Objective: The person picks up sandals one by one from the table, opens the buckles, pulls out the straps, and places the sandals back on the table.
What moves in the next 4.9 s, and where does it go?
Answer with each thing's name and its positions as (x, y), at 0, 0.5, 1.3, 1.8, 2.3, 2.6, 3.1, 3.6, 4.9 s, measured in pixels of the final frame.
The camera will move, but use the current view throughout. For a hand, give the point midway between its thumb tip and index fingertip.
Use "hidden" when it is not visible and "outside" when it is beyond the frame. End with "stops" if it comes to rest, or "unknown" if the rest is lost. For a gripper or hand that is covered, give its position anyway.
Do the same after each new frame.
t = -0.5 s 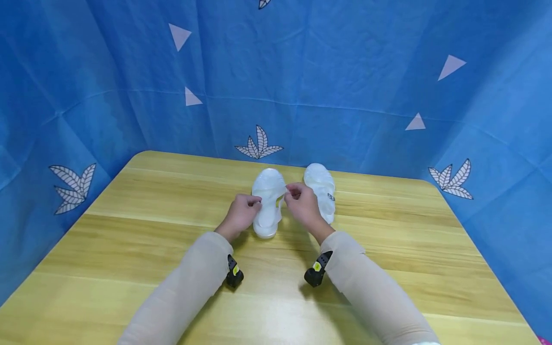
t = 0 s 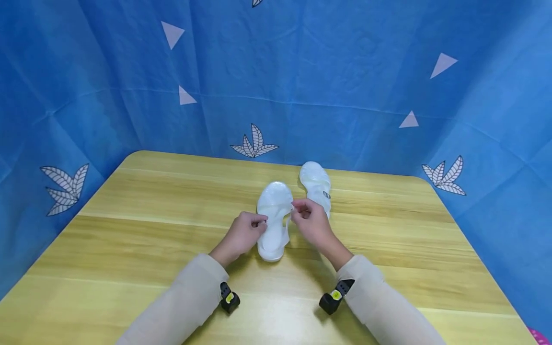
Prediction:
white translucent sandal: (273, 220) (279, 238) (285, 252) stops
left hand: (270, 221) (274, 239) (278, 251) (270, 247) (269, 254) (269, 258) (268, 264) (266, 262) (267, 258)
right hand: (294, 208) (300, 227) (307, 242) (294, 233) (274, 246) (274, 254) stops

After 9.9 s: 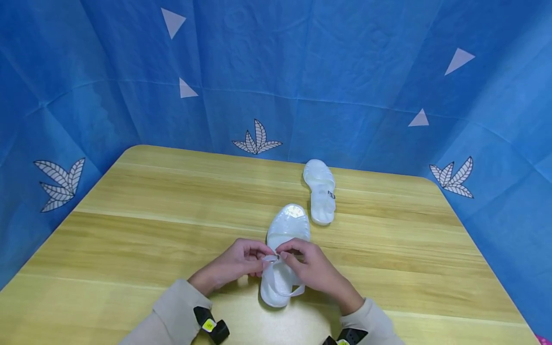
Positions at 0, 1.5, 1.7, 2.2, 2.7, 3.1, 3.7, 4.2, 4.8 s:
right hand: (280, 253) (283, 263) (282, 263) (283, 262) (283, 262) (283, 263) (287, 259) (295, 253) (293, 243)

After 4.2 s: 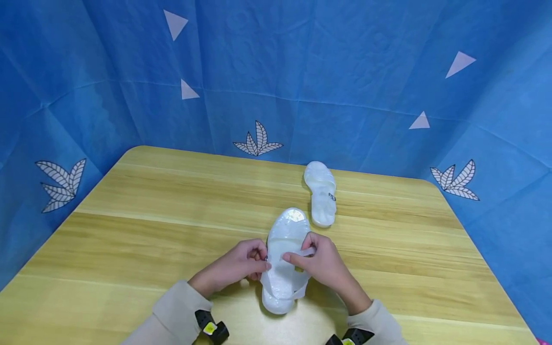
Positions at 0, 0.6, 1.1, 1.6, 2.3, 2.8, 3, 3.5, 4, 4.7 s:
white translucent sandal: (284, 260) (284, 260) (285, 261) (286, 261) (283, 249) (282, 227) (282, 219) (283, 201) (284, 193) (286, 189)
left hand: (271, 263) (275, 266) (277, 273) (278, 270) (272, 257) (273, 234) (273, 226) (275, 207) (276, 197) (278, 193)
right hand: (296, 255) (294, 245) (316, 245) (297, 275) (291, 261) (289, 235) (289, 225) (288, 205) (289, 195) (288, 191)

